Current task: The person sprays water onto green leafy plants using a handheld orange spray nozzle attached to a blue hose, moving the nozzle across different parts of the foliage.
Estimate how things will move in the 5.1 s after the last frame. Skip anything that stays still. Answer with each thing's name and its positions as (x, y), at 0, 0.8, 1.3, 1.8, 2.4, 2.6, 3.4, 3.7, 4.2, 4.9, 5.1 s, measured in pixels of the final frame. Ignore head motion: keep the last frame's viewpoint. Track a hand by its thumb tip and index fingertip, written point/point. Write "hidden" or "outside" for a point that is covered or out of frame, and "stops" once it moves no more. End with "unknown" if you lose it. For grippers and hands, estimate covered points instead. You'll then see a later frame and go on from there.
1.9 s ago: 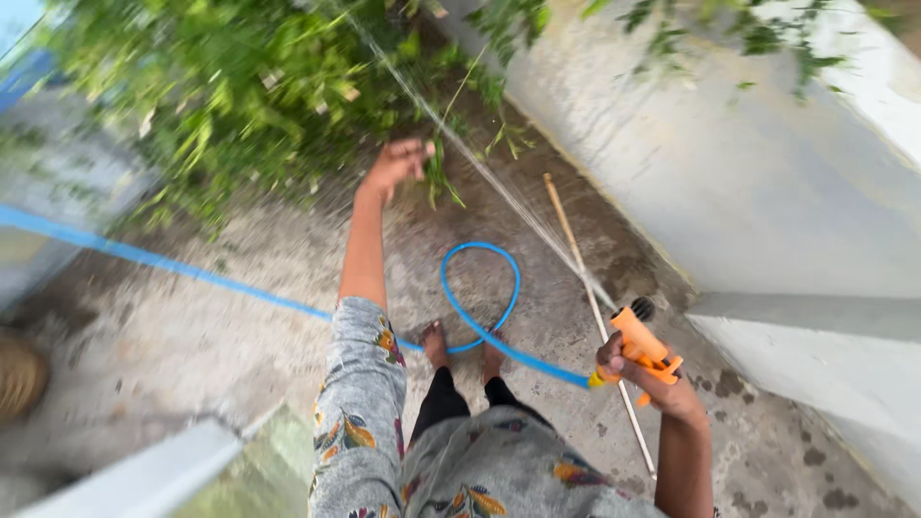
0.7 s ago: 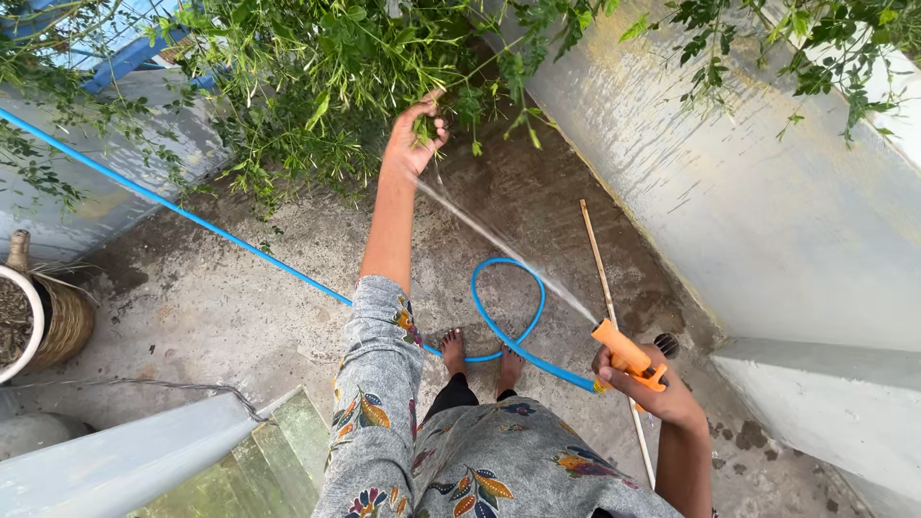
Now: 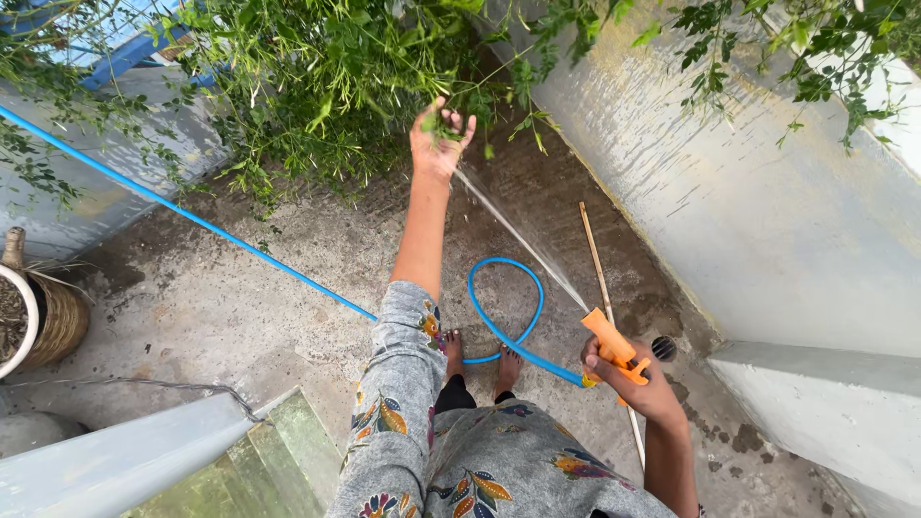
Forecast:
orange spray nozzle: (613, 347) (621, 333) (625, 326) (627, 325) (644, 323) (654, 323) (687, 340) (697, 352) (699, 358) (588, 312) (551, 333)
green leafy sprig: (445, 127) (456, 142) (456, 159) (470, 183) (494, 202) (494, 203) (496, 203) (504, 200) (542, 150) stops
left hand: (431, 106)/(438, 101) (440, 121)/(447, 129) (446, 133)/(449, 143) (463, 155)/(466, 165) (487, 183)/(489, 186) (489, 185)/(493, 188) (491, 185)/(495, 189) (492, 184)/(496, 187) (502, 192)/(499, 186) (520, 154)/(553, 150) (509, 147)/(546, 143)
right hand: (590, 363)/(592, 362) (596, 347)/(596, 343) (598, 339)/(598, 336) (600, 338)/(600, 335) (616, 333)/(617, 329) (625, 328)/(627, 323) (651, 336)/(658, 330) (658, 345)/(664, 341) (655, 350)/(659, 344) (569, 321)/(566, 316) (532, 341)/(533, 338)

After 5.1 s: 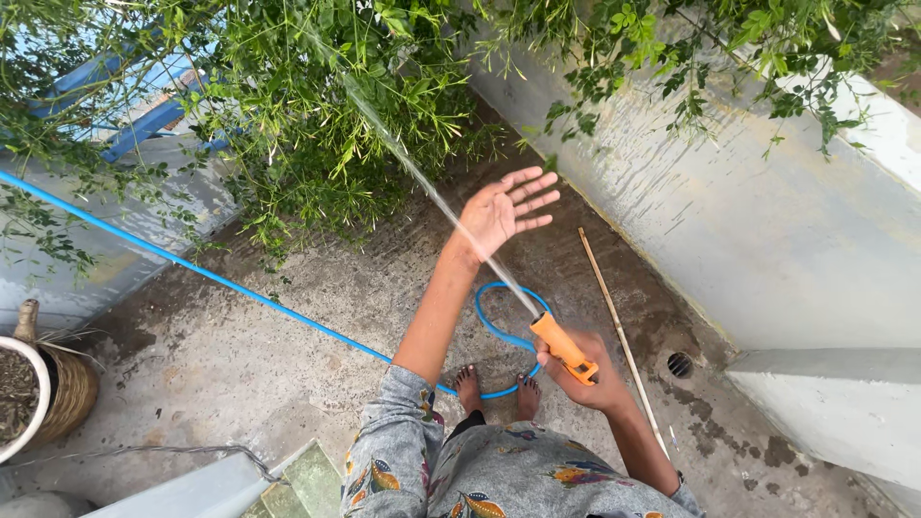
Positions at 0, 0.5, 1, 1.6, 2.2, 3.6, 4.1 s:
orange spray nozzle: (564, 350) (634, 312) (582, 315) (584, 309) (582, 306) (577, 289) (618, 288)
blue garden hose: (494, 396) (490, 394) (491, 398) (487, 404) (480, 415) stops
left hand: (508, 178)/(541, 170) (453, 150)/(490, 126) (430, 157)/(460, 130) (422, 161)/(449, 137) (412, 160)/(438, 136) (403, 169)/(424, 149) (409, 167)/(430, 149)
right hand: (547, 359)/(548, 356) (596, 320)/(597, 317) (553, 322)/(559, 321) (553, 318)/(557, 313) (549, 311)/(553, 307) (543, 297)/(548, 294) (578, 293)/(582, 288)

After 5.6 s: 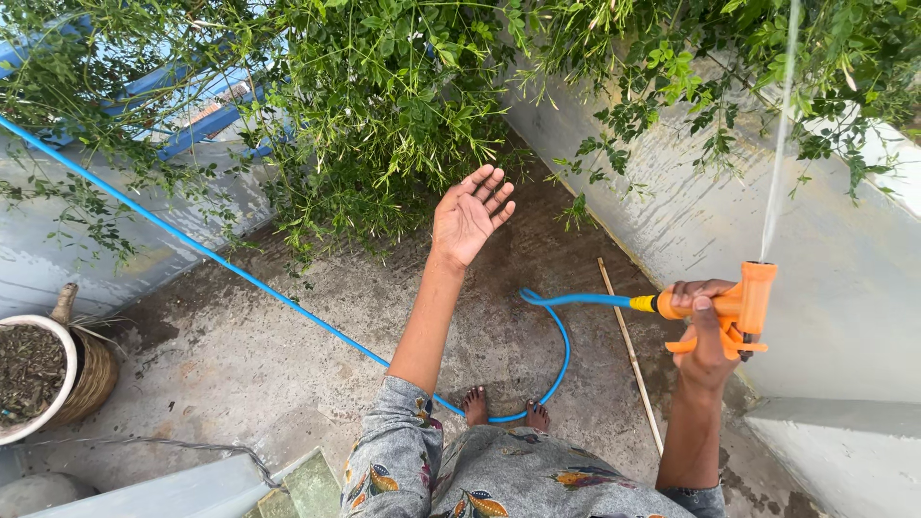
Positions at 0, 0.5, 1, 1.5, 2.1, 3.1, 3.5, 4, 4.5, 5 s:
orange spray nozzle: (743, 305) (676, 303) (735, 316) (735, 316) (729, 307) (673, 308) (757, 304) (659, 309) (746, 307) (658, 311)
right hand: (699, 298)/(704, 294) (643, 308)/(646, 304) (683, 318)/(683, 313) (690, 314)/(692, 308) (683, 307)/(688, 300) (641, 314)/(646, 310) (713, 296)/(725, 295) (622, 315)/(626, 310) (709, 304)/(713, 303) (630, 313)/(632, 308)

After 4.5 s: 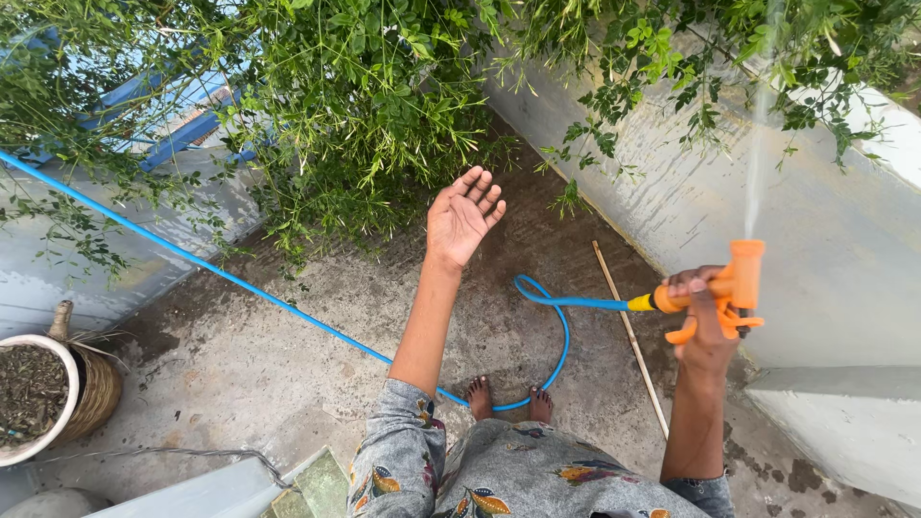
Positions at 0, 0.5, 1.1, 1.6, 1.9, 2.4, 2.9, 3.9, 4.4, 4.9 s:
orange spray nozzle: (734, 285) (649, 294) (751, 286) (648, 319) (615, 330) (617, 341) (685, 311) (756, 373) (746, 348) (721, 374)
blue garden hose: (507, 407) (509, 408) (509, 409) (509, 407) (506, 407) (510, 408) (510, 409) (529, 415) (541, 415) (529, 415)
left hand: (457, 182)/(477, 172) (458, 182)/(478, 172) (471, 182)/(491, 173) (465, 185)/(486, 177) (465, 190)/(486, 181) (471, 191)/(491, 181) (481, 189)/(500, 181) (571, 188)/(593, 185) (576, 188)/(596, 185) (568, 187)/(590, 184)
right hand: (698, 284)/(702, 283) (622, 298)/(623, 293) (717, 285)/(722, 284) (632, 319)/(634, 312) (602, 332)/(601, 330) (602, 342)/(601, 342) (661, 315)/(665, 309) (731, 369)/(738, 363) (721, 347)/(720, 344) (702, 370)/(701, 368)

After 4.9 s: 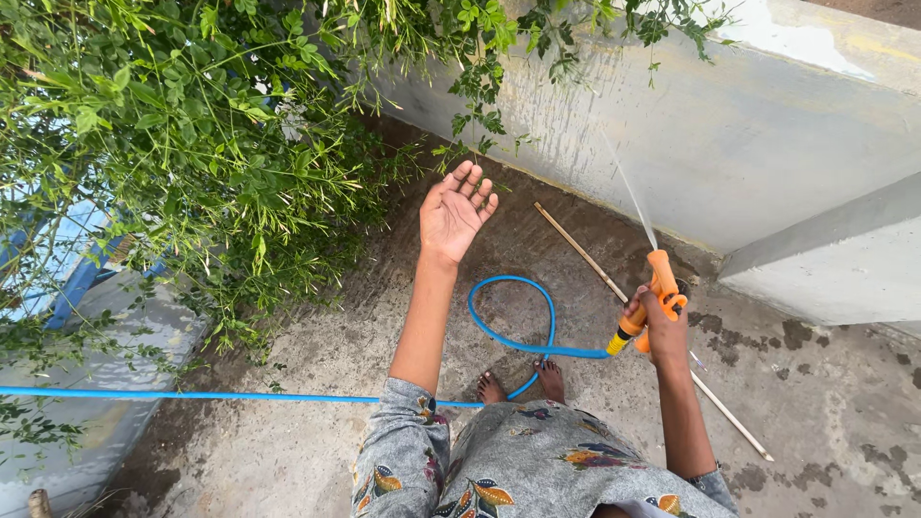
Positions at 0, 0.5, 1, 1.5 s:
orange spray nozzle: (659, 286) (654, 283) (659, 281) (666, 267)

